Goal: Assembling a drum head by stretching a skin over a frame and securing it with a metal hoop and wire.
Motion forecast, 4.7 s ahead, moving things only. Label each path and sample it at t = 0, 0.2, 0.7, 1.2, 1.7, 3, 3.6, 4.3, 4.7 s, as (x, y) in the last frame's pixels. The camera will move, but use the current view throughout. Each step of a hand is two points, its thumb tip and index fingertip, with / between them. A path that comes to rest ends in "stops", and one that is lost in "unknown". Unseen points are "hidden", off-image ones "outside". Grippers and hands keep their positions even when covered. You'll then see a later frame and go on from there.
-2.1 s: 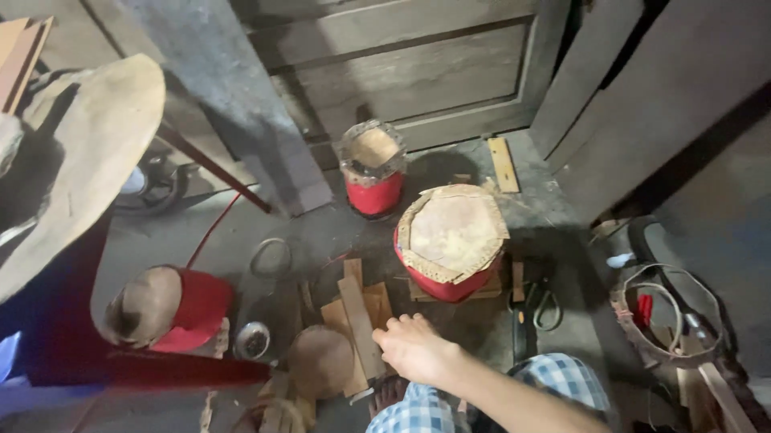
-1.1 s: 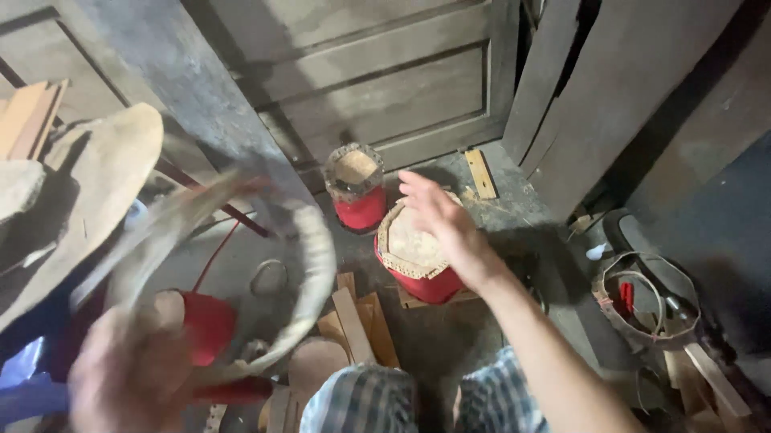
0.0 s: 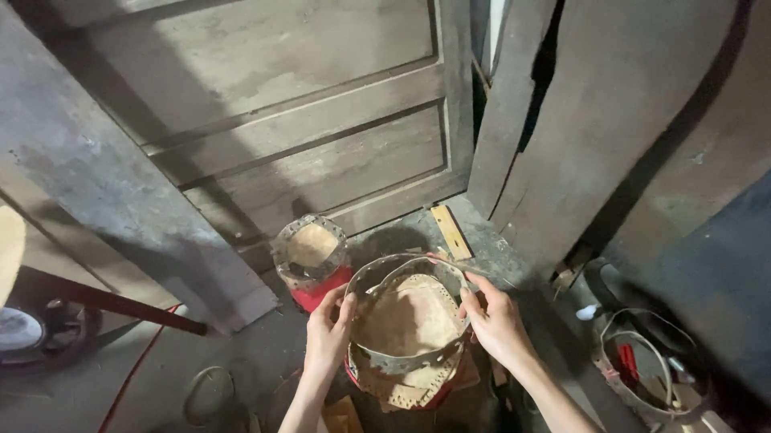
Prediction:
perforated metal hoop: (407, 313) (409, 315) (401, 310) (402, 314) (401, 320) (359, 325) (344, 391) (342, 425) outside
short red wire: (436, 256) (433, 252) (423, 252) (422, 262) (420, 264) (347, 271) (302, 381) (346, 377) (349, 400)
left hand: (351, 299)/(351, 288) (350, 296)/(349, 284) (347, 284)/(351, 291) (343, 285)/(349, 302) (348, 300)/(346, 300) (296, 352)/(258, 319) (325, 400)/(298, 374) (338, 410)/(344, 367) (341, 414)/(350, 401)
right hand: (464, 296)/(463, 276) (467, 295)/(462, 271) (456, 297)/(454, 275) (455, 302)/(453, 282) (453, 309)/(454, 284) (431, 352)/(422, 288) (415, 371)/(363, 328) (374, 372)/(363, 366) (375, 405)/(372, 394)

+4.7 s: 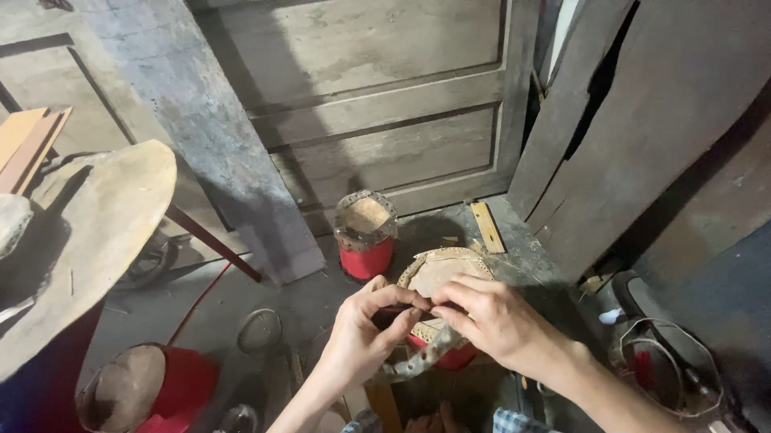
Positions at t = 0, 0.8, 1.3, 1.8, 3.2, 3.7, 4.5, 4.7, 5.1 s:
perforated metal hoop: (416, 337) (414, 362) (381, 338) (438, 305) (425, 331) (453, 340) (449, 328) (448, 311) (448, 301)
short red wire: (422, 308) (436, 341) (431, 323) (466, 250) (475, 231) (503, 252) (534, 274) (539, 277) (527, 274)
left hand: (415, 317)/(423, 308) (424, 353)/(429, 341) (414, 337)/(421, 324) (424, 295)/(430, 257) (394, 284)/(389, 261) (413, 259)/(412, 246) (377, 277)/(377, 271) (376, 268)/(374, 264) (383, 262)/(381, 258)
right hand: (441, 315)/(439, 307) (443, 341)/(443, 341) (442, 332)/(436, 334) (493, 233)/(481, 242) (492, 248)/(488, 251) (468, 280)/(463, 264) (528, 284)/(515, 272) (533, 277)/(523, 271) (523, 274)/(516, 273)

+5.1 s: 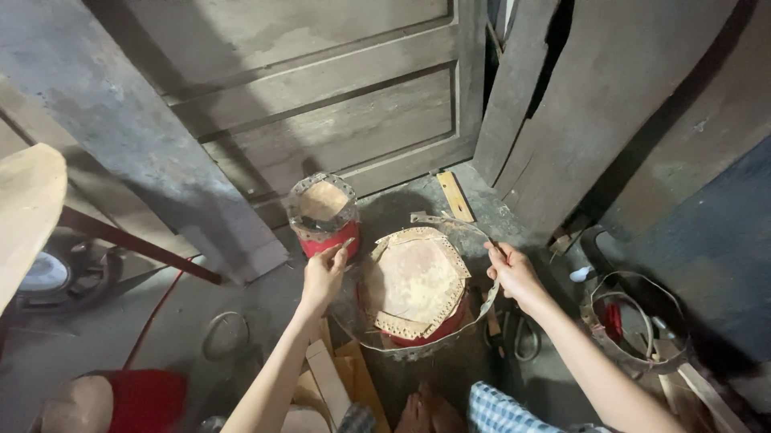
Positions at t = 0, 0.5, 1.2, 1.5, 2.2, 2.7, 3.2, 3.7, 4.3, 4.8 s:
short red wire: (496, 249) (489, 249) (481, 253) hidden hidden hidden hidden hidden hidden hidden
left hand: (342, 253)/(341, 247) (346, 245)/(347, 241) (354, 240)/(356, 238) (359, 240)/(360, 236) (355, 230)/(355, 228) (359, 233)/(360, 226) (371, 235)/(370, 225) (377, 238)/(376, 234) (326, 243)/(326, 236) (305, 249)/(303, 241)
right hand: (492, 249)/(485, 248) (484, 247)/(478, 245) (473, 250)/(469, 249) (471, 248)/(465, 248) (480, 249)/(473, 244) (477, 246)/(470, 241) (470, 246)/(463, 240) (469, 246)/(465, 247) (506, 259)/(498, 251) (516, 272)/(510, 260)

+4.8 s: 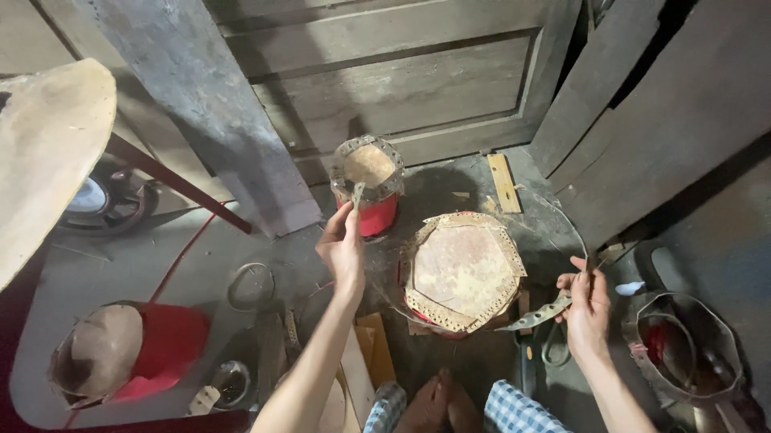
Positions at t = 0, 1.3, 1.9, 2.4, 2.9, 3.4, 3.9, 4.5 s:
perforated metal hoop: (472, 265) (467, 250) (462, 258) (462, 259) (461, 263) (460, 265) (457, 267) (453, 266)
left hand: (354, 213)/(351, 204) (399, 199)/(394, 192) (412, 208)/(411, 203) (408, 208)/(410, 201) (422, 211)/(425, 205) (426, 210)/(435, 206) (431, 207)/(428, 201) (427, 200)/(437, 203)
right hand: (581, 275)/(575, 260) (548, 232)/(538, 226) (529, 230)/(517, 222) (528, 233)/(516, 224) (520, 235)/(512, 228) (516, 232)/(505, 230) (512, 235)/(508, 233) (508, 235)/(500, 232)

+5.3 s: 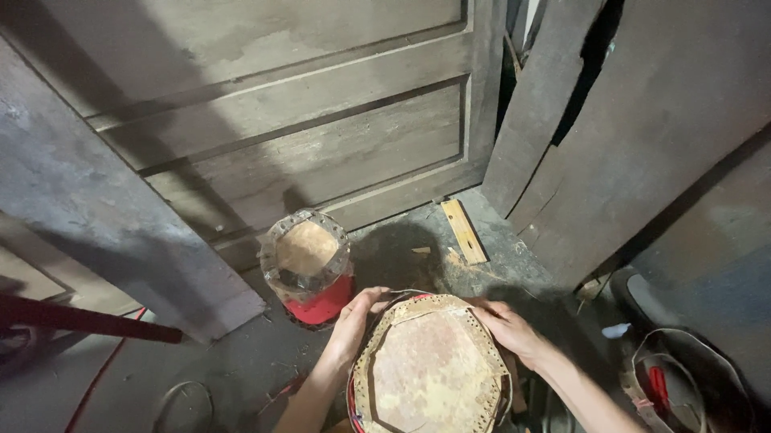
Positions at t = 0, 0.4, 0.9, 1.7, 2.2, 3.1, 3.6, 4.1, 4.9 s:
left hand: (371, 295)/(389, 292) (373, 301)/(379, 303) (390, 302)/(384, 304) (378, 299)/(370, 307) (382, 295)/(375, 303) (385, 296)/(376, 307) (383, 294)/(377, 306) (375, 297)/(375, 318) (374, 304)/(372, 320)
right hand: (474, 312)/(465, 307) (469, 310)/(450, 293) (483, 293)/(467, 282) (504, 388)/(493, 352) outside/(508, 373) outside/(506, 375) (532, 363)/(537, 303) (413, 311)/(408, 284) (433, 330)/(426, 291)

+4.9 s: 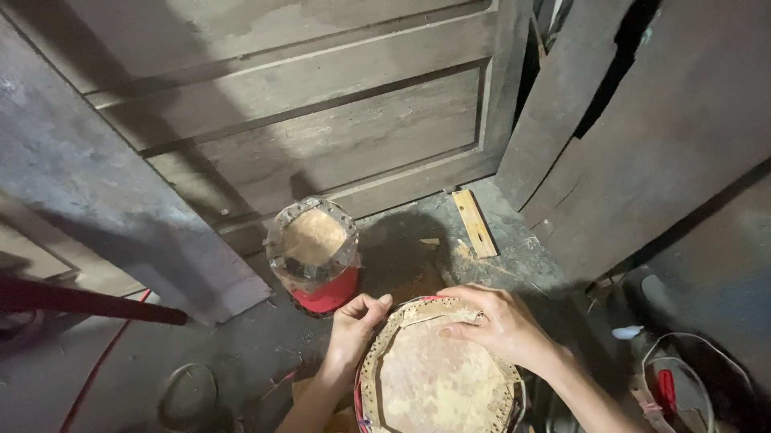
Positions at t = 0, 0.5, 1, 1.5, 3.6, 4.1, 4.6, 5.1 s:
perforated metal hoop: (440, 375) (441, 375) (435, 371) (440, 367) (455, 336) (477, 334) (460, 346) (460, 339)
large red drum with skin head: (438, 375) (438, 375) (438, 375) (440, 363) (459, 331) (477, 331) (459, 336) (459, 336)
left hand: (381, 301)/(379, 318) (379, 313)/(390, 316) (374, 311)/(401, 327) (368, 315)/(399, 322) (395, 375)/(394, 351) (407, 389)/(405, 371) (406, 385)/(412, 370) (404, 368)/(404, 359)
right hand: (445, 335)/(438, 293) (447, 332)/(448, 281) unknown

